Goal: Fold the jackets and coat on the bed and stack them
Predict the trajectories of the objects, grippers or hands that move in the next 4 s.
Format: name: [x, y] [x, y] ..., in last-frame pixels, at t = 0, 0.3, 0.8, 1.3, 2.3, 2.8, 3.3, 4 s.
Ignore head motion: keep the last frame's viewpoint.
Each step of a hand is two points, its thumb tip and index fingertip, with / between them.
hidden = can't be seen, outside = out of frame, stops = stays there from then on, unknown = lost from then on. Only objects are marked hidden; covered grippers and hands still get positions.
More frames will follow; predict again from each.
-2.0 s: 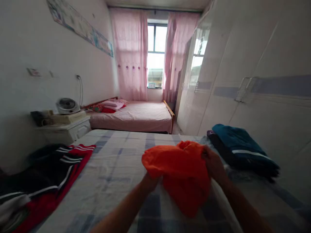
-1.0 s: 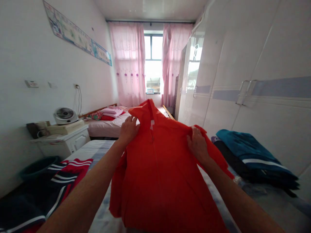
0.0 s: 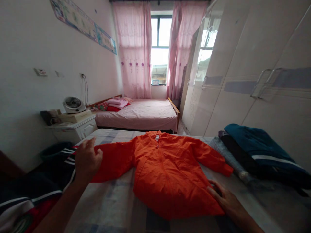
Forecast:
orange hooded jacket: [165, 172] [166, 173] [167, 164] [160, 182] [160, 182] [161, 176] stops
left hand: [103, 150]/[101, 140] [134, 184]/[138, 184] [144, 166]/[144, 166] [105, 205]/[106, 205] unknown
right hand: [208, 185]/[205, 183] [213, 188]/[206, 180] [216, 177]/[207, 167] [223, 210]/[216, 203] [218, 178]/[221, 172] [218, 165]/[219, 165] unknown

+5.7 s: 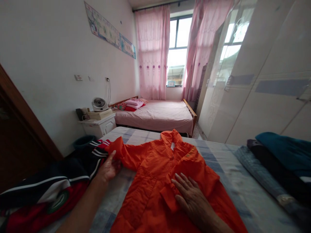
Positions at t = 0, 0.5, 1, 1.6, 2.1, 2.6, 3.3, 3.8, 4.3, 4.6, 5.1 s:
orange hooded jacket: [168, 181] [170, 182] [170, 184] [173, 177] [173, 177] [171, 163] [175, 165] [177, 173] [176, 183] [182, 184] [178, 220]
left hand: [118, 153]/[119, 156] [144, 168]/[147, 163] [149, 162]/[155, 161] [158, 157]/[159, 152] [157, 140]/[158, 140] [166, 131]/[165, 131] [161, 142]/[166, 144] [171, 161]/[176, 155] [176, 202]/[182, 185] [179, 193]/[181, 174] [122, 221]/[130, 215]
right hand: [176, 196]/[172, 181] [177, 197]/[172, 182] [200, 176]/[195, 174] [195, 188]/[187, 180] [191, 147]/[188, 144] [178, 133]/[178, 134] [195, 145]/[190, 145] [186, 150]/[180, 148] [178, 150]/[181, 149] [188, 142]/[189, 142] outside

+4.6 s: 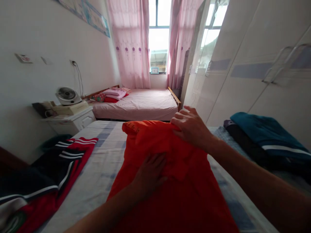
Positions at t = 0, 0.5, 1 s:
orange hooded jacket: [168, 175] [166, 208] [165, 205]
left hand: [166, 180]/[168, 161] [104, 227]/[114, 217] [133, 178]/[135, 165]
right hand: [173, 129]/[174, 129] outside [176, 178]/[177, 162]

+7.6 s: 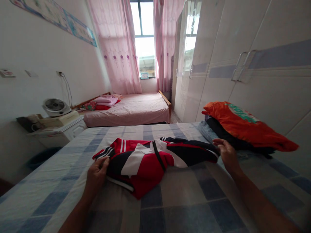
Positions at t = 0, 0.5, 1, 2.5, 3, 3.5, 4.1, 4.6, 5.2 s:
red, black and white track jacket: [151, 163] [143, 161] [142, 165] [144, 144] [149, 169] [150, 163] [147, 163] [148, 166] [148, 168]
left hand: [110, 159]/[110, 156] [101, 153]/[103, 149] [76, 119]/[79, 117] [119, 132]/[122, 134] [95, 174]/[97, 170] unknown
right hand: [214, 144]/[211, 140] [200, 141]/[197, 138] [230, 122]/[223, 120] [168, 132]/[167, 133] [195, 169]/[193, 166] [181, 142]/[184, 146] [187, 153]/[186, 149] [168, 156]/[164, 153] [195, 161]/[190, 163]

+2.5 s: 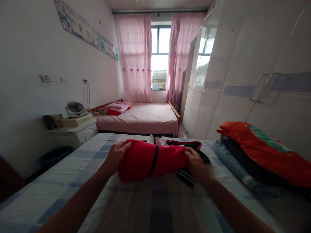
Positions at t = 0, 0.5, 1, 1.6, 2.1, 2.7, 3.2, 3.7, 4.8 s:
red, black and white track jacket: [155, 159] [158, 187] [157, 180] [156, 180] [158, 185] [158, 188] [155, 187] [155, 175] [157, 173]
left hand: [134, 144]/[136, 145] [103, 184]/[104, 179] unknown
right hand: [183, 150]/[181, 150] [211, 198]/[208, 193] [194, 162]/[197, 166] [202, 176]/[200, 171] [182, 178]/[177, 173] [214, 189]/[206, 190] [220, 186]/[217, 184] [187, 148]/[190, 143] [200, 136]/[203, 137]

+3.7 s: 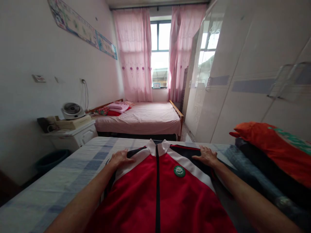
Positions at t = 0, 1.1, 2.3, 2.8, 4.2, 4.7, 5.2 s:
red, black and white track jacket: [158, 188] [160, 188] [161, 204] [160, 225] [160, 225] [158, 194] [164, 195]
right hand: [195, 156]/[198, 149] [211, 141]/[214, 143] [222, 213]/[217, 199] outside/[222, 216] outside unknown

